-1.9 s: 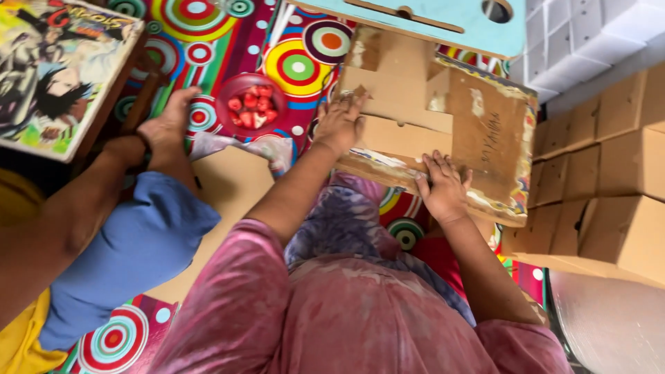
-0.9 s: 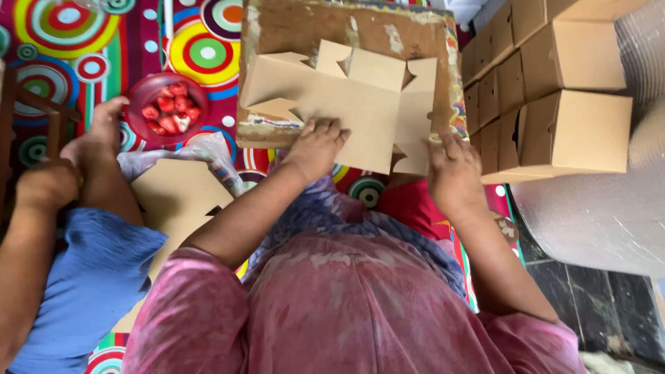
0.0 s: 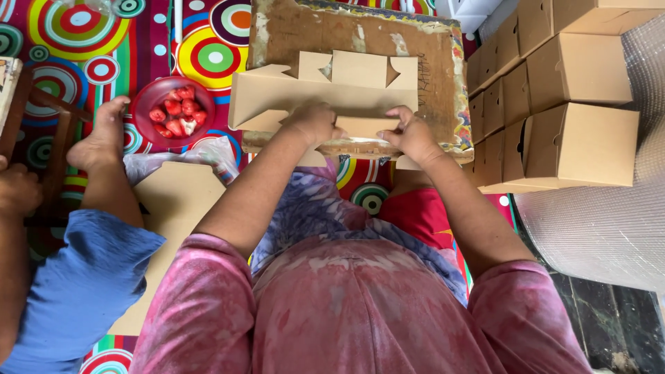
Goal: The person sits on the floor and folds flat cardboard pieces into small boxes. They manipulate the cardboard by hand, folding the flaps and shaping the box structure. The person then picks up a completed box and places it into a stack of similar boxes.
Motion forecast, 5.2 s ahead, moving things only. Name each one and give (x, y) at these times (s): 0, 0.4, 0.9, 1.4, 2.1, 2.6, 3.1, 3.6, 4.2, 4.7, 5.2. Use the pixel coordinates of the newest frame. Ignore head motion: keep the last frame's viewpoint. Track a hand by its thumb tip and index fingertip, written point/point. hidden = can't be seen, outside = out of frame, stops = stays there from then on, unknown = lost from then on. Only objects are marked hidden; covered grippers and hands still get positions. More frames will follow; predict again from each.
flat die-cut cardboard box blank: (332, 100) (330, 95) (332, 95) (333, 95) (330, 96) (334, 97) (331, 100) (344, 87) (359, 94) (357, 95) (388, 101)
left hand: (342, 136)/(335, 125) (337, 120)/(327, 106) (335, 113)/(327, 102) (334, 110)/(327, 99) (298, 153)/(304, 140) (317, 160)/(312, 137) (240, 121)/(234, 120) (258, 100)/(256, 98) (280, 103)/(282, 98) (309, 115)/(304, 110) (355, 142)/(347, 103)
right hand: (379, 137)/(386, 116) (333, 155)/(334, 133) (355, 151)/(366, 127) (335, 166)/(339, 132) (318, 128)/(326, 123) (320, 152)/(317, 135) (306, 146)/(297, 129) (339, 103)/(338, 97) (324, 134)/(334, 117) (348, 123)/(328, 106) (338, 123)/(332, 114)

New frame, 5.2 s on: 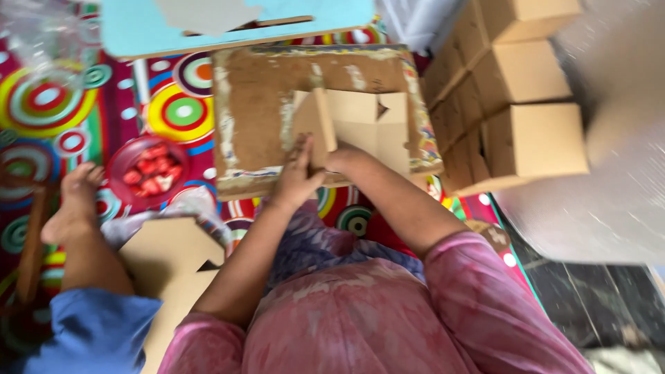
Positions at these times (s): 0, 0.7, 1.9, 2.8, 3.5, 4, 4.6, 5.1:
flat die-cut cardboard box blank: (351, 127) (312, 135) (297, 135) stops
small brown cardboard box: (537, 140) (526, 131) (537, 136) (527, 139) (532, 144) (539, 202) (505, 276) (505, 276)
small brown cardboard box: (477, 156) (477, 156) (477, 156) (477, 156) (477, 156) (477, 156) (477, 156) (500, 144)
left hand: (325, 172)/(311, 137) (255, 166)/(224, 144) (509, 192)/(470, 160) (468, 151)/(457, 128) (482, 120)/(465, 119) (495, 135)/(462, 112) (488, 142)/(459, 121) (489, 155)/(456, 132)
right hand: (307, 157)/(300, 149) (500, 150)/(532, 116) (490, 118)/(496, 109) (585, 175)/(596, 178) (564, 175)/(565, 177) (573, 214)/(553, 197) (529, 225)/(533, 223) (476, 135)/(480, 120)

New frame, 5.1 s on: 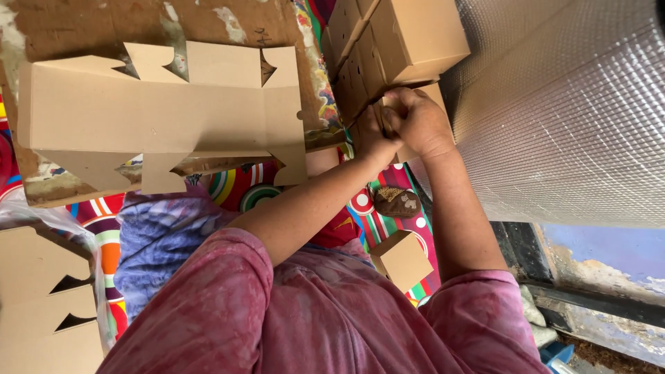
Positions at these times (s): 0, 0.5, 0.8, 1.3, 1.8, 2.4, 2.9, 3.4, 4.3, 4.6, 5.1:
small brown cardboard box: (414, 119) (407, 118) (412, 122) (462, 24) (449, 25) (374, 184) (345, 218) (351, 227) (340, 229) (344, 228) (368, 230)
left hand: (402, 133)/(370, 106) (407, 126)/(372, 99) (391, 122)/(371, 97) (422, 12)/outside (426, 7)/outside (356, 220)/(374, 169) (337, 243)/(352, 204) (338, 245)/(360, 212) (328, 230)/(342, 211) (336, 229)/(344, 212) (347, 207)/(355, 193)
right hand: (387, 114)/(390, 95) (425, 106)/(432, 89) (457, 171)/(479, 155) (506, 50)/(507, 33) (480, 59)/(493, 40) (387, 215)/(403, 169) (356, 241)/(358, 222) (352, 239)/(357, 210) (359, 229)/(354, 215) (366, 224)/(359, 211) (397, 194)/(384, 190)

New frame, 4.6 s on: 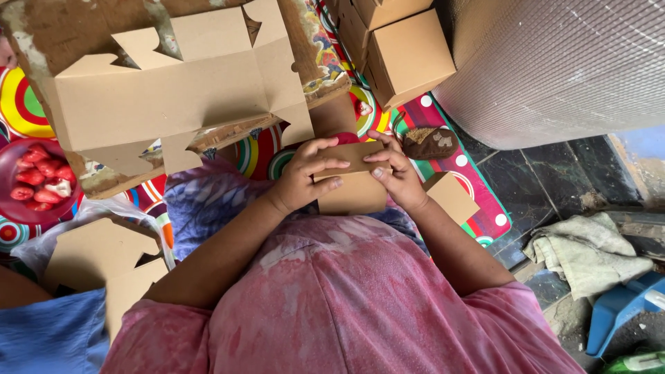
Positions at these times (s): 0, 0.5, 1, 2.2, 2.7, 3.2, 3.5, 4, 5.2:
small brown cardboard box: (452, 197) (452, 197) (452, 197) (452, 197) (482, 217) (476, 152) (483, 101) (454, 40) (413, 50)
small brown cardboard box: (351, 179) (369, 176) outside hidden outside outside outside outside outside
left hand: (343, 181)/(348, 162) (343, 156)/(350, 140) outside (395, 107)/(396, 72) (372, 146)/(376, 128) outside outside outside (251, 198)/(255, 180)
right hand: (374, 171)/(365, 159) (395, 134)/(383, 132) (421, 68)/(475, 11) (474, 199)/(486, 193) (443, 208)/(452, 198) (491, 143)/(481, 138) (497, 126)/(471, 117) (485, 73)/(481, 78) (470, 69)/(489, 67)

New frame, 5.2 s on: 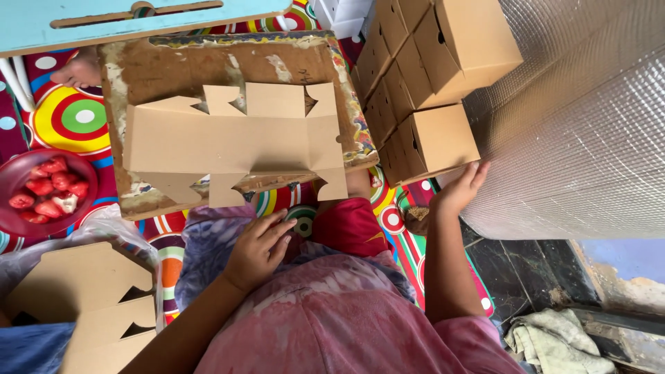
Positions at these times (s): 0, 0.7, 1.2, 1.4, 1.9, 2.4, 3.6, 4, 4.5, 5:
small brown cardboard box: (470, 47) (470, 47) (465, 46) (472, 68) (405, 130) (382, 129) (304, 151) (297, 151) stops
left hand: (288, 235)/(297, 219) (267, 249)/(273, 234) (271, 248)/(277, 230) (274, 246)/(280, 228) (396, 213)/(397, 179) (384, 196)/(386, 184) (303, 168)/(291, 150) (290, 164)/(284, 147) (303, 178)/(286, 147) (300, 177)/(269, 137)
right hand: (475, 163)/(488, 164) (533, 31)/(583, 32) (492, 50)/(489, 63) (502, 80)/(491, 74) (443, 153)/(417, 125) (415, 152)/(389, 134) (311, 170)/(305, 156) (304, 166)/(300, 155) (299, 170)/(302, 151) (293, 171)/(296, 158)

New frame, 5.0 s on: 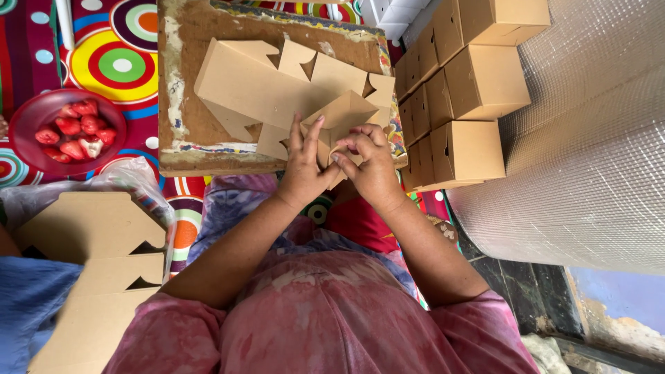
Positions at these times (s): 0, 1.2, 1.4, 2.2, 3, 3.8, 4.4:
small brown cardboard box: (339, 133) (345, 247) (348, 248) (336, 243) (337, 256) (333, 252) (327, 250)
left hand: (338, 162)/(322, 116) (348, 246)/(360, 196) (345, 235)/(357, 214) (329, 214)/(336, 204) (334, 219)/(339, 212) (307, 212)/(316, 208) (310, 200)/(318, 200)
right hand: (336, 154)/(342, 142) (376, 229)/(376, 221) (367, 234)/(362, 222) (376, 218)/(363, 211) (358, 226)/(346, 214) (358, 211)/(340, 204) (364, 210)/(345, 199)

